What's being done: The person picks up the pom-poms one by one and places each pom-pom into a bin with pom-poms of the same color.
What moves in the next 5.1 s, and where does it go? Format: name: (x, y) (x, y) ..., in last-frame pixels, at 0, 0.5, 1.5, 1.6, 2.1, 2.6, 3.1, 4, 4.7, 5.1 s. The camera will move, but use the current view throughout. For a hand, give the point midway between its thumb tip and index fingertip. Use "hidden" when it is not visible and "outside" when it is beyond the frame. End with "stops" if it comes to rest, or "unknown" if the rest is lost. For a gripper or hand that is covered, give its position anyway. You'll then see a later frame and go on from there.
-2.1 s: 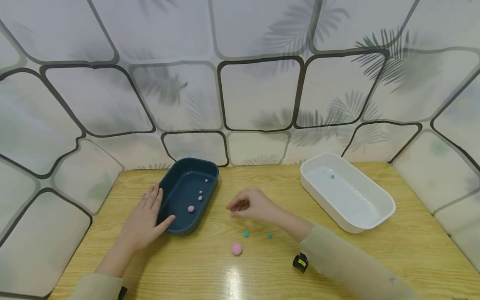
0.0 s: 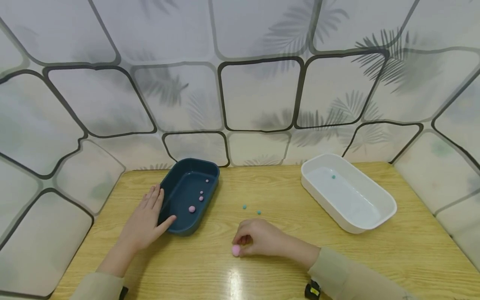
large pink pom-pom: (235, 250) (235, 250) (230, 215) (228, 211) (215, 190) (205, 178) (200, 174) (202, 179) (210, 185) (210, 185)
right hand: (236, 250) (235, 251) (230, 217) (228, 212) (216, 191) (205, 179) (201, 174) (202, 177) (206, 174) (213, 170)

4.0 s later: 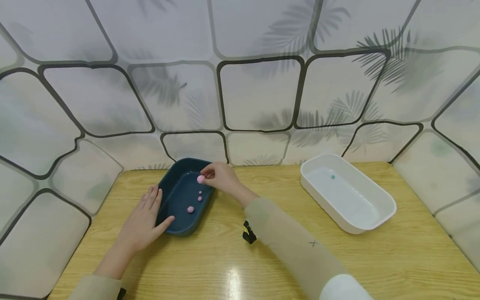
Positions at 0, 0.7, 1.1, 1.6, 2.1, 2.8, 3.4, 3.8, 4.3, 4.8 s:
large pink pom-pom: (201, 179) (209, 185) stops
right hand: (201, 177) (205, 174) (212, 171) (226, 163) (246, 155) (293, 152) (344, 169) (359, 193) (360, 204) (364, 205)

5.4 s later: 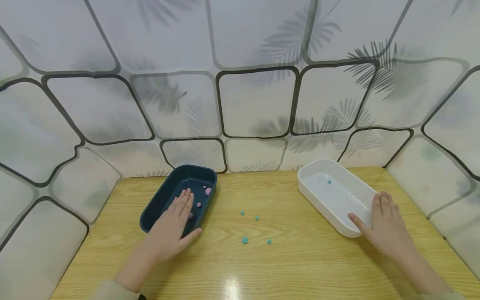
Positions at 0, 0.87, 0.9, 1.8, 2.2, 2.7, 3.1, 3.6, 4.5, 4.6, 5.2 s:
small teal pom-pom: (242, 213) (242, 213) (242, 213) (242, 213) (242, 213) (242, 213) (242, 212) (242, 210) (262, 195) (267, 194) (297, 188)
left hand: (198, 211) (230, 211) (230, 211) (238, 206) (239, 207) (243, 211) (243, 212) (243, 209) (264, 195) (269, 194) (297, 187)

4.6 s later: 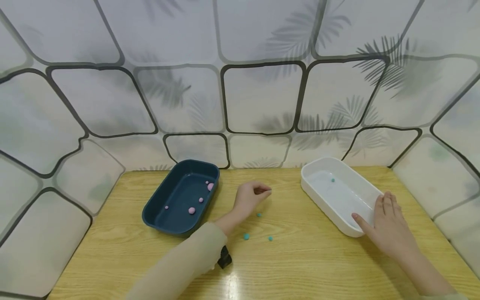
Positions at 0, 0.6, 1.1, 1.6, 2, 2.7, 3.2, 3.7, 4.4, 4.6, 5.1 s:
small teal pom-pom: (270, 191) (301, 186) (316, 176) (324, 177) (324, 179) (323, 191) stops
left hand: (271, 191) (301, 185) (317, 178) (324, 177) (324, 177) (317, 178) (297, 179) (282, 184) (267, 200) (265, 203) (262, 208)

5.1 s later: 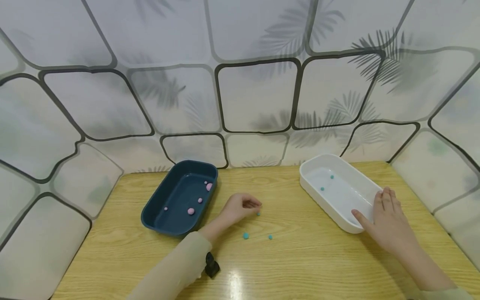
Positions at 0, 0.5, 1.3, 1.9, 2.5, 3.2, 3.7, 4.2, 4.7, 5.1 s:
small teal pom-pom: (258, 214) (258, 214) (260, 212) (261, 208) (272, 193) (297, 177) (309, 172) (315, 172) stops
left hand: (261, 207) (260, 212) (261, 212) (262, 207) (272, 194) (298, 178) (309, 172) (315, 172) stops

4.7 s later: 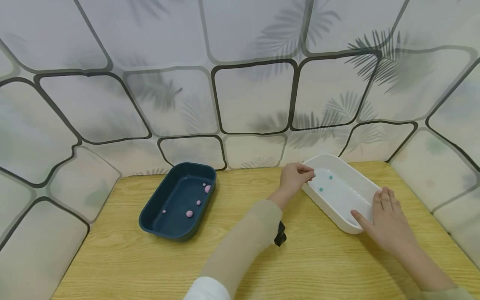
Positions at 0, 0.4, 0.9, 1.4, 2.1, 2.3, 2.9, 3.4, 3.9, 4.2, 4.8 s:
left hand: (313, 172) (313, 173) (304, 175) (291, 182) (267, 194) (263, 198) (254, 208) (248, 217) (246, 229) (248, 235) (248, 238)

